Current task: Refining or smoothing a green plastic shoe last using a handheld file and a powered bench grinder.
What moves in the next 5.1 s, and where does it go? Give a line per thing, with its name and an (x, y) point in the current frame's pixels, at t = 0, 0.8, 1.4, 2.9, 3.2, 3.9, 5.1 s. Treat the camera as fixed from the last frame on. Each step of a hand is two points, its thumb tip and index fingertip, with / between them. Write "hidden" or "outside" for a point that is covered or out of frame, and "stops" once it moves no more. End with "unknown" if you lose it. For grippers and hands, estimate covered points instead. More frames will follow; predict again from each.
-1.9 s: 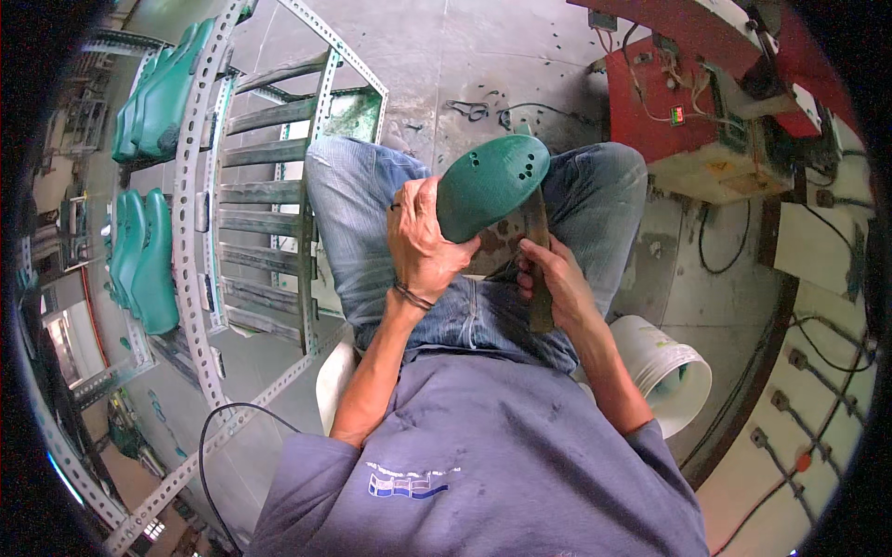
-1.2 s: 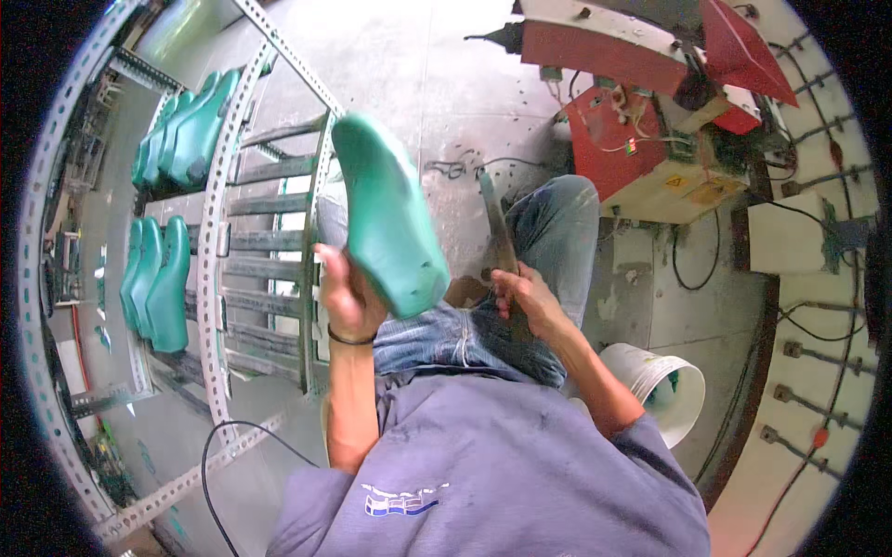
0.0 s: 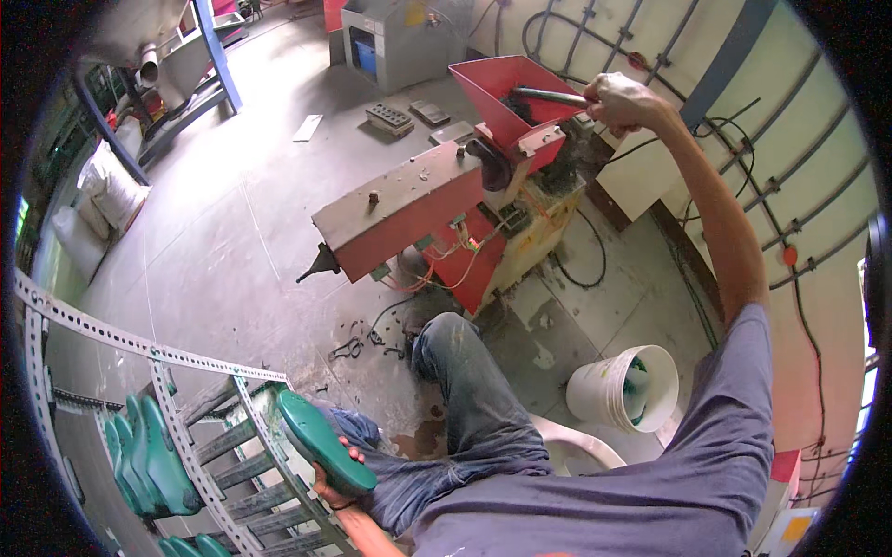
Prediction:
green plastic shoe last: (323, 441) (325, 450) (331, 442) (334, 453) (317, 443) (304, 464) (416, 505)
long flat metal file: (564, 99) (586, 108) (543, 64) hidden hidden (547, 62) (524, 61)
left hand: (309, 465)/(334, 440) (310, 474)/(338, 448) (316, 466)/(345, 441) (320, 460)/(342, 439) (297, 456)/(329, 425) (296, 480)/(308, 441) (403, 520)/(439, 496)
right hand: (595, 107)/(595, 105) (625, 119)/(619, 97) (572, 78)/(556, 60) unknown

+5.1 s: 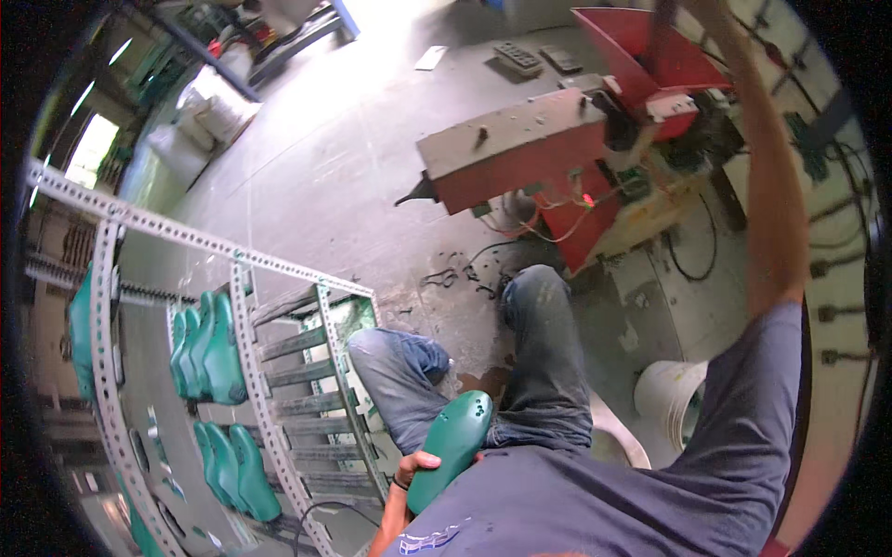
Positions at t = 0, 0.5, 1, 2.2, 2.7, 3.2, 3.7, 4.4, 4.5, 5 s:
green plastic shoe last: (452, 448) (442, 447) (390, 393) (385, 387) (400, 268) (400, 262) stops
long flat metal file: (663, 21) (675, 50) (738, 90) (474, 283) (445, 265) (442, 270) (434, 275) stops
left hand: (432, 459)/(478, 446) (424, 453)/(462, 443) (375, 401)/(411, 391) (376, 392)/(404, 377) (405, 288)/(392, 257) (411, 280)/(391, 240) (409, 282)/(382, 225) stops
right hand: outside outside (799, 117)/(800, 111) (469, 282)/(466, 276) (453, 290)/(458, 271) (450, 291)/(451, 269) (442, 297)/(443, 272) stops

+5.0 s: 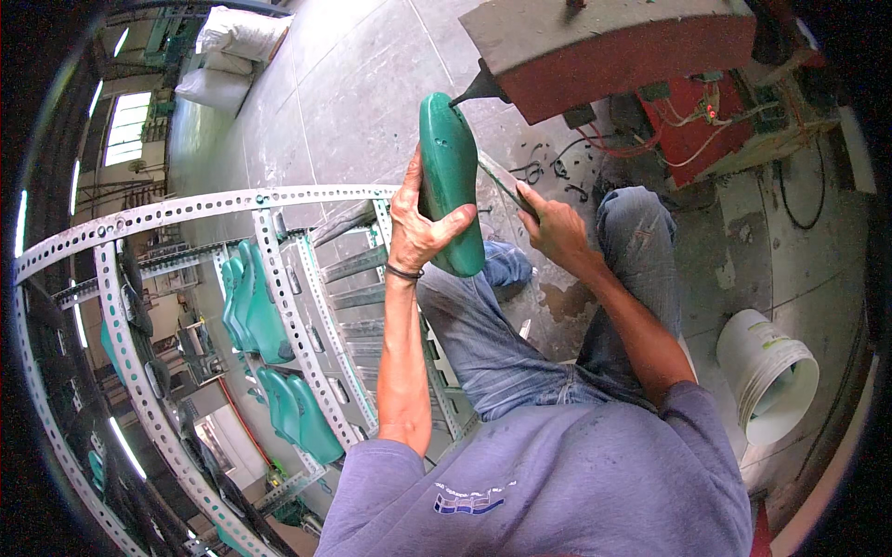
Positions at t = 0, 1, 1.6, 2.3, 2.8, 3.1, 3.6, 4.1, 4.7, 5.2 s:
green plastic shoe last: (450, 181) (447, 176) (446, 178) (443, 178) (442, 179) (436, 181) (450, 175) (442, 171) (445, 174) (421, 185)
left hand: (472, 211)/(426, 141) (469, 200)/(433, 142) (468, 202)/(435, 150) (456, 199)/(435, 154) (457, 200)/(436, 157) (444, 200)/(437, 162) (461, 191)/(441, 155) (463, 192)/(428, 142) (466, 189)/(436, 151) (435, 200)/(425, 160)

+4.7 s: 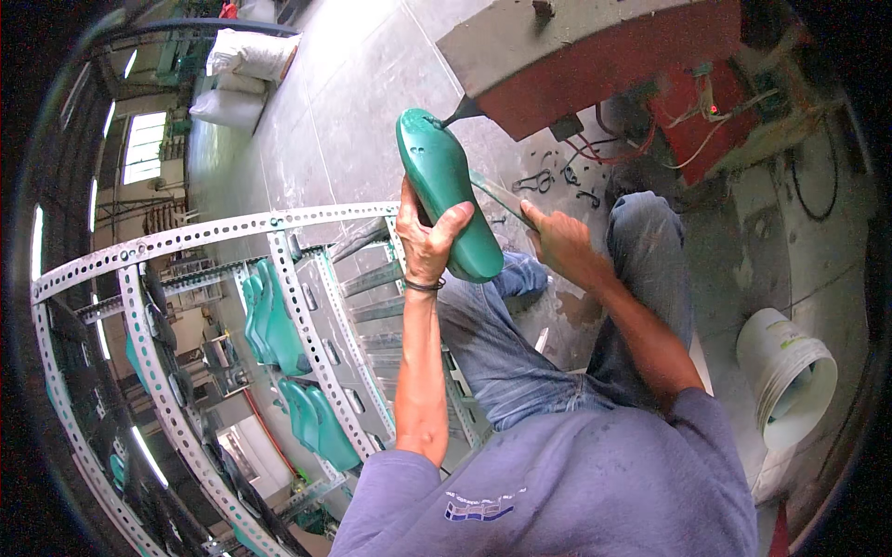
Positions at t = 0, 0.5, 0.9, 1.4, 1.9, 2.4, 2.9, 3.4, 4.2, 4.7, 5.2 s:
green plastic shoe last: (446, 192) (423, 204) (451, 196) (466, 175) stops
left hand: (466, 205)/(437, 170) (436, 218)/(426, 179) (461, 202)/(444, 174) (479, 182)/(459, 153) (484, 184)/(448, 138) (484, 183)/(449, 138) (486, 184)/(453, 138) (487, 181)/(452, 139) (480, 179)/(455, 144) stops

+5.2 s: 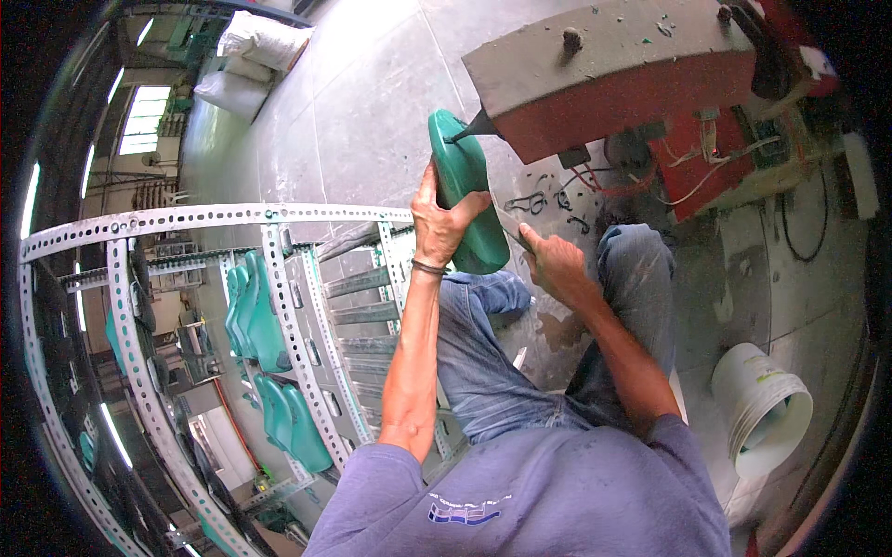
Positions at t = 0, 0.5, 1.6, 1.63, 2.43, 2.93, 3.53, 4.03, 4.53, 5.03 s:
green plastic shoe last: (466, 187) (463, 186) (456, 361) (457, 361) (472, 375) (477, 385) (476, 383) (481, 382) (482, 381) (489, 378)
long flat metal file: (514, 230) (515, 228) (478, 308) (469, 318) (505, 323) (510, 338) (575, 340) (514, 340) (519, 335) (549, 324)
left hand: (484, 196)/(461, 160) (481, 195)/(457, 160) (457, 380)/(455, 322) (459, 383)/(456, 325) (469, 408)/(472, 345) (475, 420)/(473, 353) (471, 419)/(480, 358) (477, 419)/(485, 359) (476, 415)/(481, 354) (488, 412)/(492, 359)
right hand: (530, 256)/(524, 227) (528, 254)/(524, 225) (538, 362)/(513, 328) (539, 377)/(506, 347) (548, 399)/(549, 353) (557, 399)/(543, 371) (595, 404)/(592, 352) (560, 398)/(549, 371) (559, 399)/(552, 363) (577, 390)/(579, 351)

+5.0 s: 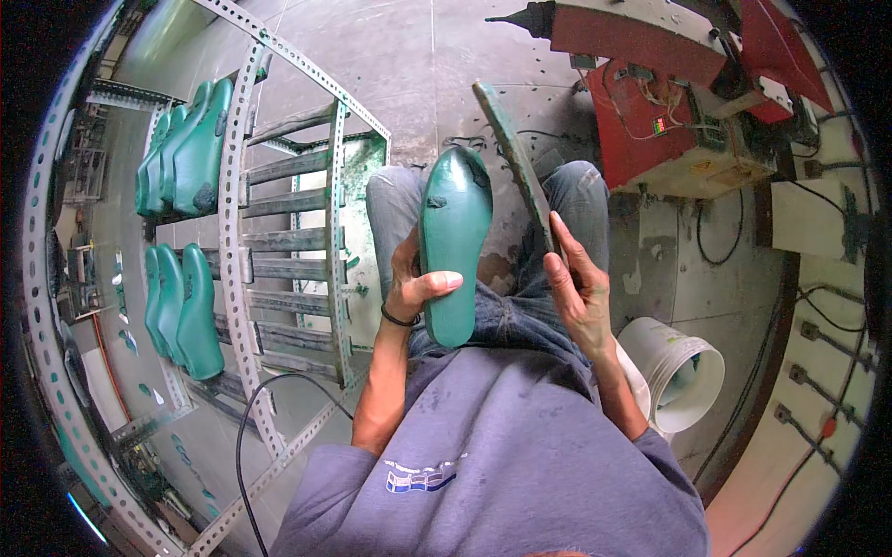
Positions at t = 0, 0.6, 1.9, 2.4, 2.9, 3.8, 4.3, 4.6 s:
long flat metal file: (530, 188) (502, 192) (507, 192) (542, 206) (517, 176) (511, 199) (521, 191) (487, 192)
left hand: (452, 276)/(455, 226) (458, 277)/(457, 224) (458, 279)/(458, 224) (446, 272)/(459, 243) (456, 269)/(454, 222) (455, 275)/(467, 227) (457, 279)/(470, 231) (473, 273)/(470, 217)
right hand: (549, 260)/(554, 220) (531, 270)/(529, 223) (538, 274)/(535, 221) (570, 230)/(537, 211) (543, 249)/(547, 204) (536, 251)/(528, 210) (548, 256)/(541, 219) (523, 273)/(527, 223)

